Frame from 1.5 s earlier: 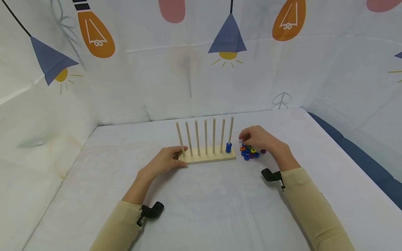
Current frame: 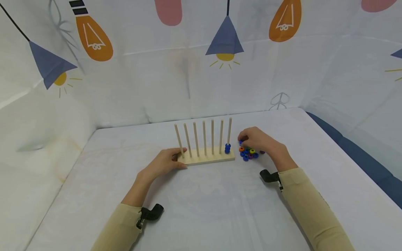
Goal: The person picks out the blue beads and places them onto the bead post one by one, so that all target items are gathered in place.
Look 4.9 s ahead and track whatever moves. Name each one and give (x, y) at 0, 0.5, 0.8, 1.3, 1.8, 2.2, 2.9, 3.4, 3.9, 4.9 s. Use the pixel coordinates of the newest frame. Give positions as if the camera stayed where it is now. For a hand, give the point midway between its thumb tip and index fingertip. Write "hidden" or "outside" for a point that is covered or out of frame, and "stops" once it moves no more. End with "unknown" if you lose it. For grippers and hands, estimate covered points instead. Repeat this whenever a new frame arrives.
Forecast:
blue bead: (241, 143) (238, 138) (237, 136) (235, 132) (234, 126) (233, 123) (234, 118) (231, 117) (230, 119) (228, 126)
right hand: (241, 143) (238, 139) (238, 137) (236, 133) (235, 127) (234, 123) (234, 118) (232, 118) (230, 119) (229, 127)

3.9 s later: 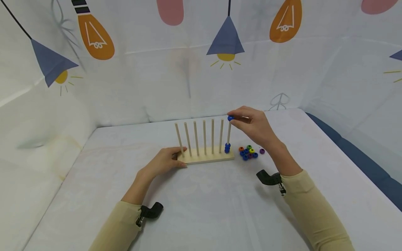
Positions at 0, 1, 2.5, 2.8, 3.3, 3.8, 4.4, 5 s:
blue bead: (231, 119) (229, 126) (227, 138) (227, 141) stops
right hand: (230, 119) (230, 127) (229, 140) (228, 142) (228, 145) (229, 144) (239, 146) (245, 147)

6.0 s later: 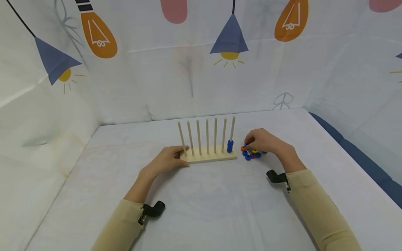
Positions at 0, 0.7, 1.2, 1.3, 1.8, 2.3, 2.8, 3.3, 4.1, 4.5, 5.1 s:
blue bead: (246, 146) (245, 141) (242, 135) (241, 134) (240, 129) (238, 124) (237, 121) (237, 118) (233, 117) (234, 117) (232, 122)
right hand: (247, 147) (246, 143) (243, 136) (243, 135) (241, 129) (239, 124) (238, 121) (237, 119) (234, 117) (234, 118) (233, 122)

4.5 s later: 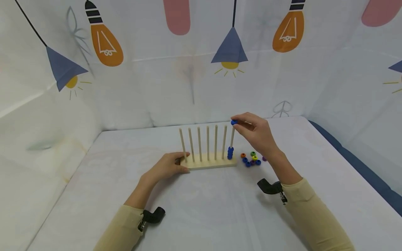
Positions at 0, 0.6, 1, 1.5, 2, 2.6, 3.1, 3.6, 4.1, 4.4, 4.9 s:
blue bead: (234, 123) (233, 127) (232, 131) (232, 138) (231, 142) (230, 145) stops
right hand: (234, 124) (234, 128) (233, 132) (233, 139) (232, 144) (232, 147) (232, 148) (234, 149) (243, 156) stops

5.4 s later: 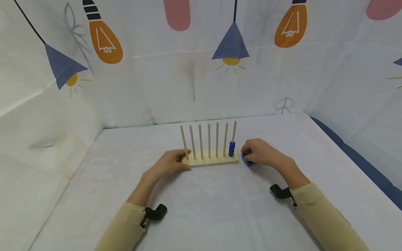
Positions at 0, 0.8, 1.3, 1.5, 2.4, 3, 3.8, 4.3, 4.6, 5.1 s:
blue bead: (244, 155) (237, 144) (237, 138) (237, 136) (238, 128) (239, 122) (234, 122) (234, 124) (233, 126) (232, 130)
right hand: (245, 158) (238, 146) (238, 140) (238, 138) (239, 129) (240, 122) (235, 122) (235, 124) (235, 126) (234, 131)

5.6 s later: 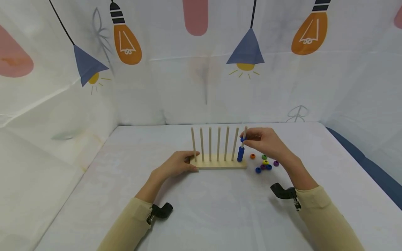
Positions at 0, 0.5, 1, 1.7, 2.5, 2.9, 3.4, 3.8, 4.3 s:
right hand: (244, 141) (243, 146) (243, 148) (243, 148) (250, 150) (255, 156) (256, 167) (259, 172) (256, 171)

